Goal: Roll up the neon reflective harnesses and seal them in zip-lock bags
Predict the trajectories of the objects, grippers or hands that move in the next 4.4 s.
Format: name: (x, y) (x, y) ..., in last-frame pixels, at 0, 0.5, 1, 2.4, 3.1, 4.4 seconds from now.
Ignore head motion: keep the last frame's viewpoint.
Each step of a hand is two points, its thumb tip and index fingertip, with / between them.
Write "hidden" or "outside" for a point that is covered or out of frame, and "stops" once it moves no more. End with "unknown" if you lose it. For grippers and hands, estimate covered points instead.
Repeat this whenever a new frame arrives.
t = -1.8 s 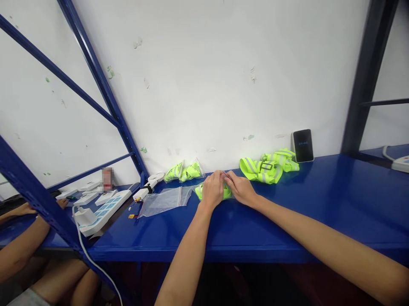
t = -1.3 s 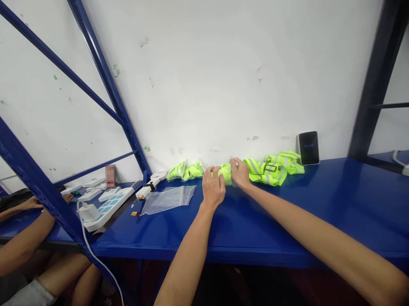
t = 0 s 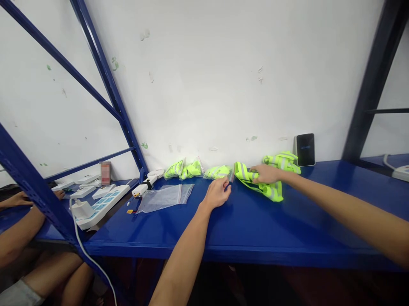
neon reflective harness: (257, 181) (250, 202) (255, 212) (247, 218) (239, 215) (243, 222)
left hand: (230, 186)/(226, 188) (235, 181)/(235, 169) (246, 196)/(241, 178) (223, 176)/(219, 168) (218, 169)/(229, 174) (234, 184)/(237, 184)
right hand: (253, 181)/(248, 171) (244, 179)/(239, 178) (247, 177)/(240, 179) (243, 166)/(236, 167) (235, 182)/(233, 186) (235, 181)/(235, 175)

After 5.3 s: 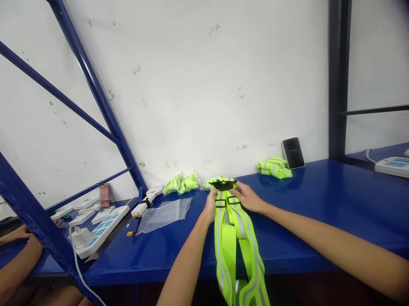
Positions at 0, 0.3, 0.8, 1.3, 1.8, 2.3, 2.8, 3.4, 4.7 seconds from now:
left hand: (220, 188)/(228, 189) (231, 195)/(232, 192) (228, 197)/(224, 188) (221, 189)/(226, 185) (223, 193)/(221, 185) (216, 194)/(217, 189) (225, 194)/(227, 187) (222, 188)/(221, 184) (216, 185)/(222, 186)
right hand: (229, 190)/(225, 183) (232, 186)/(226, 175) (230, 199)/(221, 188) (232, 190)/(230, 176) (233, 194)/(227, 184) (226, 206)/(223, 183) (230, 202)/(226, 191) (228, 195)/(225, 188) (227, 189)/(221, 186)

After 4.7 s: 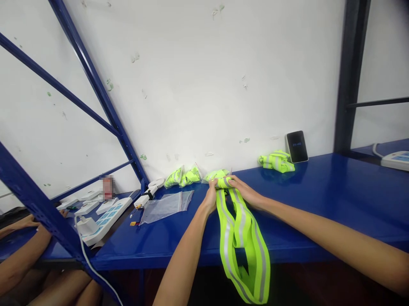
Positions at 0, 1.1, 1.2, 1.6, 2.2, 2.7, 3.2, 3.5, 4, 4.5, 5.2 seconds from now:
neon reflective harness: (238, 225) (235, 212) (235, 210) (235, 209) (237, 203) (236, 201) (229, 199) (235, 196) (238, 197) (239, 202) (229, 204)
left hand: (217, 177)/(223, 179) (222, 187)/(223, 173) (225, 185)/(220, 171) (225, 183)/(223, 176) (223, 180)/(222, 176) (222, 180)/(219, 176) (215, 177)/(213, 174) (219, 180)/(217, 174) (231, 189)/(222, 175) (234, 195)/(222, 174) (232, 196)/(224, 180)
right hand: (228, 181)/(222, 179) (233, 182)/(232, 172) (235, 183)/(234, 170) (235, 189)/(230, 171) (235, 188)/(230, 172) (232, 187)/(227, 180) (235, 180)/(234, 181) (237, 179)/(234, 180) (236, 182)/(234, 175) (237, 187)/(230, 174) (231, 192)/(227, 171)

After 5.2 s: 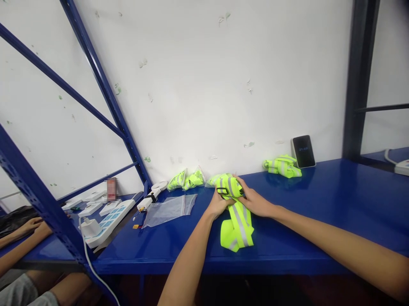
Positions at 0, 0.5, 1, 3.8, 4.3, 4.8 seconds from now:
neon reflective harness: (234, 209) (235, 209) (237, 207) (233, 202) (237, 188) (237, 185)
left hand: (237, 201)/(228, 185) (236, 196)/(225, 181) (234, 192)/(236, 187) (226, 182)/(229, 185) (222, 180)/(228, 180) (247, 200)/(224, 180)
right hand: (237, 197)/(232, 175) (234, 187)/(232, 176) (236, 187)/(234, 176) (238, 184)/(232, 183) (239, 182)/(238, 173) unknown

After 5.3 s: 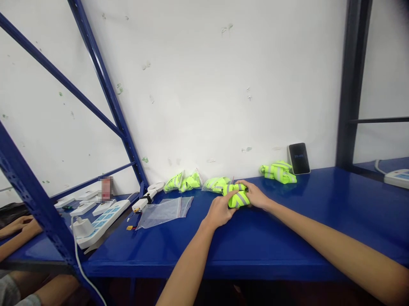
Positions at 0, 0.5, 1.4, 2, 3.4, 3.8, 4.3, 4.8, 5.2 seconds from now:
neon reflective harness: (237, 196) (234, 198) (228, 197) (227, 201) (227, 202) (231, 192) (237, 189) (239, 192) (233, 191)
clear zip-lock bag: (161, 212) (161, 212) (161, 212) (161, 212) (168, 198) (201, 185) (210, 191) (218, 193) (220, 191)
left hand: (237, 209)/(238, 190) (237, 199)/(233, 195) (225, 187)/(219, 185) (226, 189)/(222, 200) (180, 193)/(180, 194) (211, 183)/(214, 185) (232, 203)/(229, 187) (245, 209)/(235, 181) (240, 202)/(234, 180)
right hand: (241, 194)/(235, 186) (236, 200)/(229, 192) (229, 204)/(224, 187) (235, 207)/(218, 197) (229, 205)/(227, 195) (234, 190)/(233, 178) (238, 185)/(238, 179) (241, 181)/(239, 181) (243, 182)/(238, 179)

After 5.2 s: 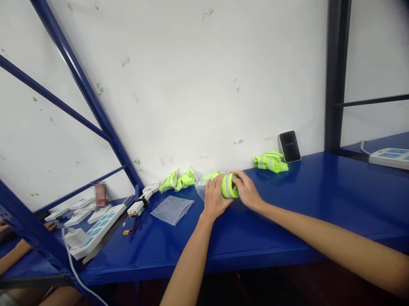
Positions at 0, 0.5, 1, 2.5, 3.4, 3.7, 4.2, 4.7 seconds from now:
neon reflective harness: (226, 186) (222, 193) (219, 201) (219, 203) (218, 204) stops
clear zip-lock bag: (212, 189) (215, 191) (224, 199) (219, 201) (218, 202) (217, 202) stops
left hand: (233, 197)/(226, 176) (231, 200)/(225, 179) (224, 180)/(224, 169) (222, 180)/(224, 183) (225, 182)/(226, 185) (221, 181)/(223, 184) (224, 184)/(223, 186) (224, 184)/(224, 187)
right hand: (234, 177)/(229, 174) (228, 189)/(222, 184) (228, 187)/(226, 186) (226, 186)/(226, 190) (226, 186)/(225, 188) (227, 188)/(226, 190) (227, 189)/(227, 194) (227, 188)/(228, 196)

